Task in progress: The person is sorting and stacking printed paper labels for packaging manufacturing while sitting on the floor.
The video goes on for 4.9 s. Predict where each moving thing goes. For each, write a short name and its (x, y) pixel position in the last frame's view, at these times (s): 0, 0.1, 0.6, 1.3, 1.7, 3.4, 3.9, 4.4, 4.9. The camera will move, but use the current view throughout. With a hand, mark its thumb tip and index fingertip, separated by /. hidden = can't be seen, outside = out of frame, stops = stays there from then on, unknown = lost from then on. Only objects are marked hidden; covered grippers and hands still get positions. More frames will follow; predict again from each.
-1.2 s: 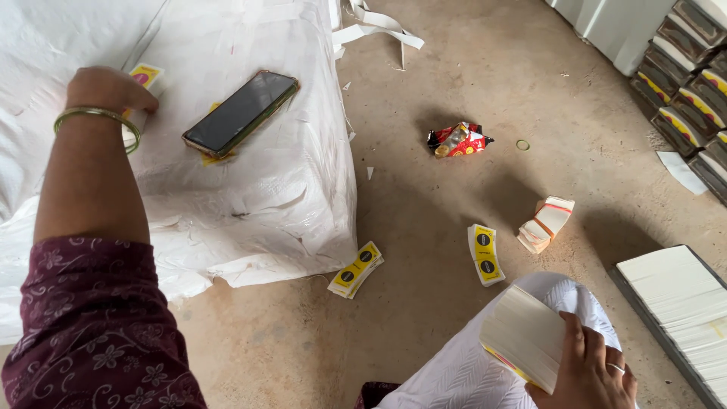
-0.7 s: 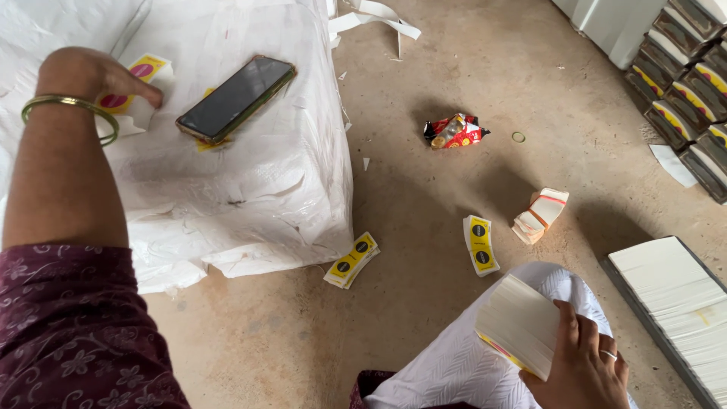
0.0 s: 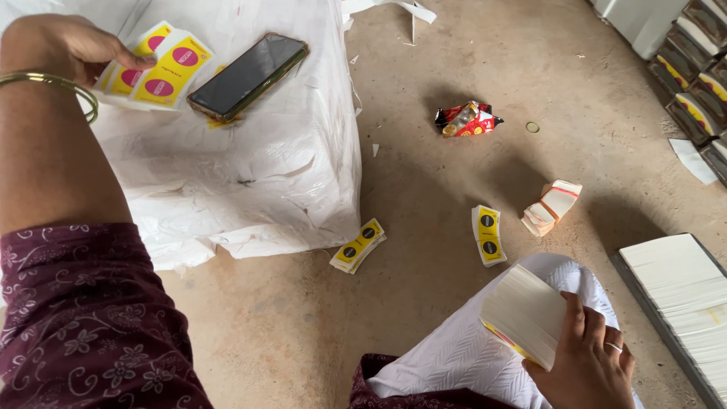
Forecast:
thick stack of white-edged paper labels: (525, 316) (525, 315) (527, 314) (527, 328) (537, 330) (541, 330) (501, 303) (509, 297) (525, 270)
small bunch of yellow and pink labels: (157, 70) (163, 64) (186, 70) (128, 33) (171, 55) (229, 51) (422, 328) (443, 380) (475, 334)
single yellow label with pink circles: hidden hidden hidden (135, 91) (135, 91) (285, 95) (496, 382) stops
left hand: (149, 68)/(129, 73) (157, 64)/(130, 64) (193, 94)/(153, 65) outside/(130, 2) (164, 58)/(148, 51) (196, 22)/(222, 30) (416, 316)/(439, 317) (446, 387)/(451, 362) (462, 338)/(483, 311)
right hand: (526, 364)/(574, 290) (525, 363)/(574, 289) (528, 361)/(576, 288) (521, 370)/(577, 300) (532, 372)/(583, 299) (537, 372)/(587, 297) (501, 353)/(544, 281) (501, 342)/(545, 276) (522, 313)/(562, 252)

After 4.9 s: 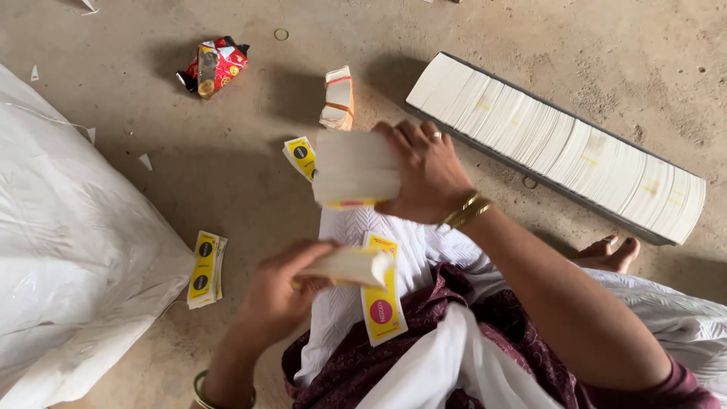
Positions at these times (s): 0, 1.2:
small bunch of yellow and pink labels: (343, 267) (380, 216)
left hand: (336, 278)/(337, 241) (375, 225)/(388, 204)

